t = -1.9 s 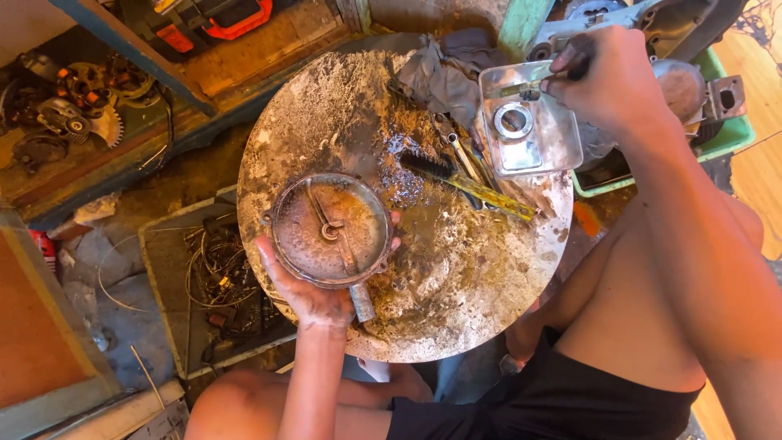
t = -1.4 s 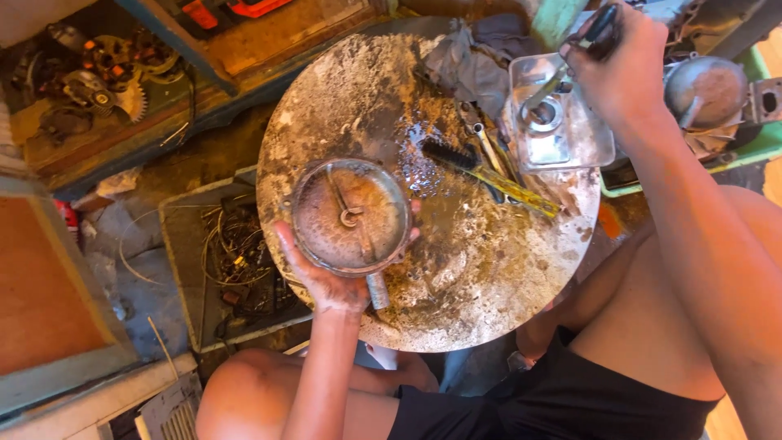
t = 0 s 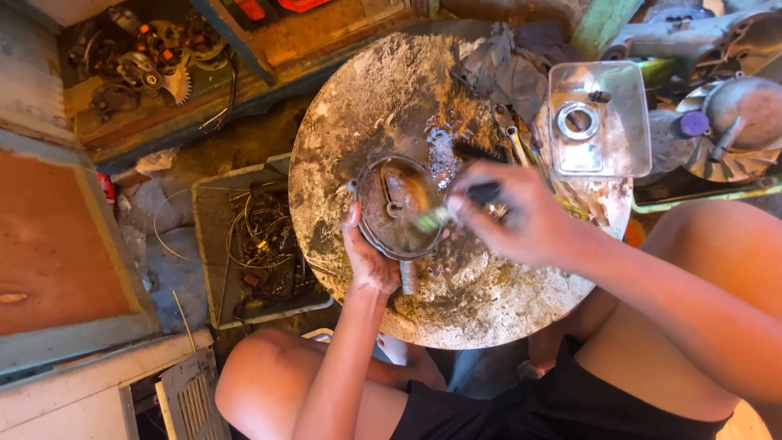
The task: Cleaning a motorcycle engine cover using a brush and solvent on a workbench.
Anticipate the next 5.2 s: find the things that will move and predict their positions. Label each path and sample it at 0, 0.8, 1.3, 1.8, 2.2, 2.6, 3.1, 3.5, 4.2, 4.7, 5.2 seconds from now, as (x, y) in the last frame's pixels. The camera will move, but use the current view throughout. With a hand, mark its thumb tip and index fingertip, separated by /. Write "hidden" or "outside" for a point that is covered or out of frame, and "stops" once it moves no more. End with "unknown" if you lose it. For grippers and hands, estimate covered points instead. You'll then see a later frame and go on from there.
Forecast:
round metal engine cover: (398, 208) (392, 209) (405, 215) (403, 216) (399, 218) (393, 213) (382, 212) (382, 204) (380, 197) (379, 192) (368, 192)
black-handled paintbrush: (455, 207) (467, 186) (468, 177) (447, 237) (439, 225) (450, 230) (459, 189) (477, 168) (450, 198) (434, 200) (422, 232)
left hand: (347, 199)/(386, 179) (334, 210)/(372, 183) (361, 207)/(405, 174) (341, 215)/(389, 194) (339, 212)/(386, 189) (345, 204)/(385, 179) (404, 248)/(358, 158) (412, 256)/(388, 154) (383, 227)/(371, 137) (373, 210)/(370, 141) (386, 194)/(371, 144)
right hand: (460, 211)/(450, 208) (471, 182)/(466, 187) (483, 158)/(475, 171) (430, 233)/(423, 241) (431, 231)/(424, 227) (450, 234)/(445, 235) (463, 181)/(448, 192) (486, 160)/(467, 170) (455, 189)/(441, 199) (442, 184)/(437, 192) (415, 243)/(409, 237)

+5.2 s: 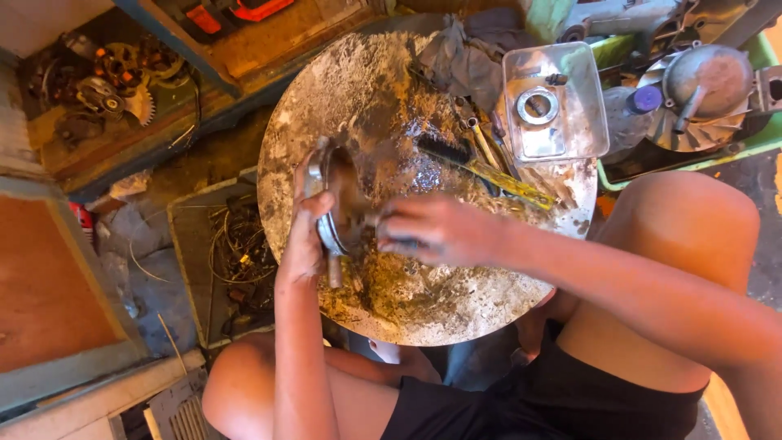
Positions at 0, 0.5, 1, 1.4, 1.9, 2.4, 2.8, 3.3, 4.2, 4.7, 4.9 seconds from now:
round metal engine cover: (332, 199) (347, 202) (352, 201) (351, 221) (357, 222) (360, 202) (383, 206) (376, 203) (387, 202) (344, 203) (334, 208)
black-handled paintbrush: (389, 235) (392, 203) (409, 182) (411, 185) (404, 222) (443, 169) (437, 164) (454, 146) (485, 130) (575, 75) (551, 129)
left hand: (346, 200)/(333, 151) (365, 212)/(341, 147) (367, 211)/(351, 148) (362, 227)/(351, 162) (341, 194)/(371, 197) (409, 223)/(348, 165) (418, 247)/(361, 181) (418, 230)/(366, 168) (433, 232)/(379, 174) (411, 228)/(296, 167) (342, 235)/(318, 168)
right hand: (383, 246)/(376, 241) (393, 210)/(384, 211) (409, 177)/(403, 187) (411, 183)/(411, 195) (400, 235)/(401, 232) (468, 155)/(457, 169) (444, 139)/(445, 164) (479, 95)/(477, 118) (541, 92)/(525, 111) (579, 93)/(578, 82) (561, 126)/(556, 120)

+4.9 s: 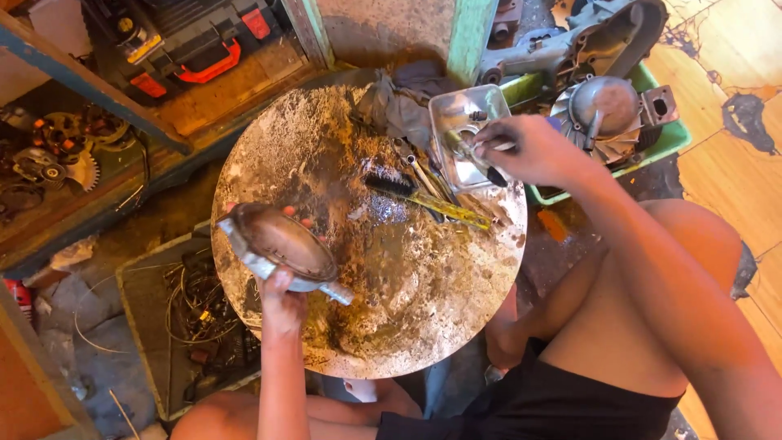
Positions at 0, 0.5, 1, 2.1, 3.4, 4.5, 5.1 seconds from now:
round metal engine cover: (281, 247) (297, 255) (294, 261) (310, 290) (333, 280) (336, 276) (341, 272)
small black cylindrical fitting: (478, 116) (473, 105) (468, 94) (363, 266) hidden (378, 265) (385, 261)
left hand: (290, 272)/(264, 211) (361, 272)/(244, 221) (346, 286)/(246, 227) (372, 315)/(256, 258) (377, 295)/(311, 247) (377, 303)/(314, 239) (387, 310)/(317, 233)
right hand: (480, 154)/(477, 149) (482, 126)/(476, 119) (472, 105)/(463, 113) (363, 290)/(355, 278) (361, 262)/(384, 283) (370, 280)/(398, 275) (406, 280)/(388, 257)

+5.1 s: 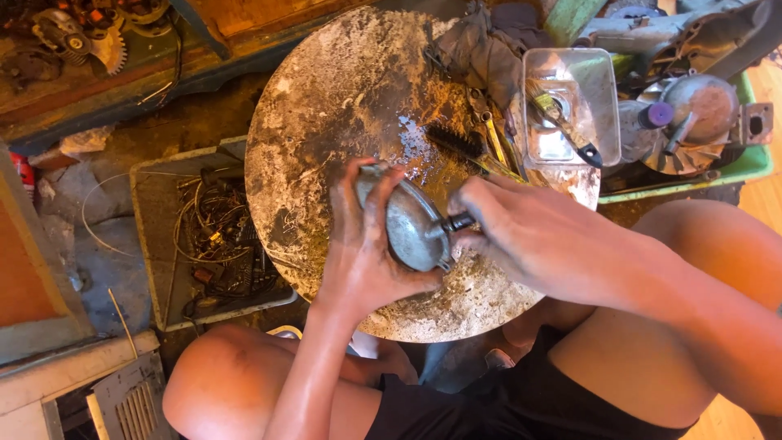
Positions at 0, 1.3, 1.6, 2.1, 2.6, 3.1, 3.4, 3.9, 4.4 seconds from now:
round metal engine cover: (408, 221) (428, 233) (424, 234) (422, 230) (425, 230) (429, 230) (434, 228) (432, 227) (442, 231)
left hand: (444, 275)/(397, 171) (448, 294)/(422, 176) (443, 296)/(417, 176) (448, 289)/(415, 174) (449, 283)/(418, 170) (451, 288)/(420, 170) (453, 286)/(426, 173) (452, 284)/(424, 171) (458, 290)/(435, 177)
right hand: (477, 247)/(468, 218) (460, 234)/(487, 242) (452, 232)/(488, 252) (453, 228)/(461, 219) (439, 235)/(459, 232) (471, 250)/(460, 222) (465, 237)/(472, 214) (456, 237)/(471, 218) (457, 203)/(476, 208)

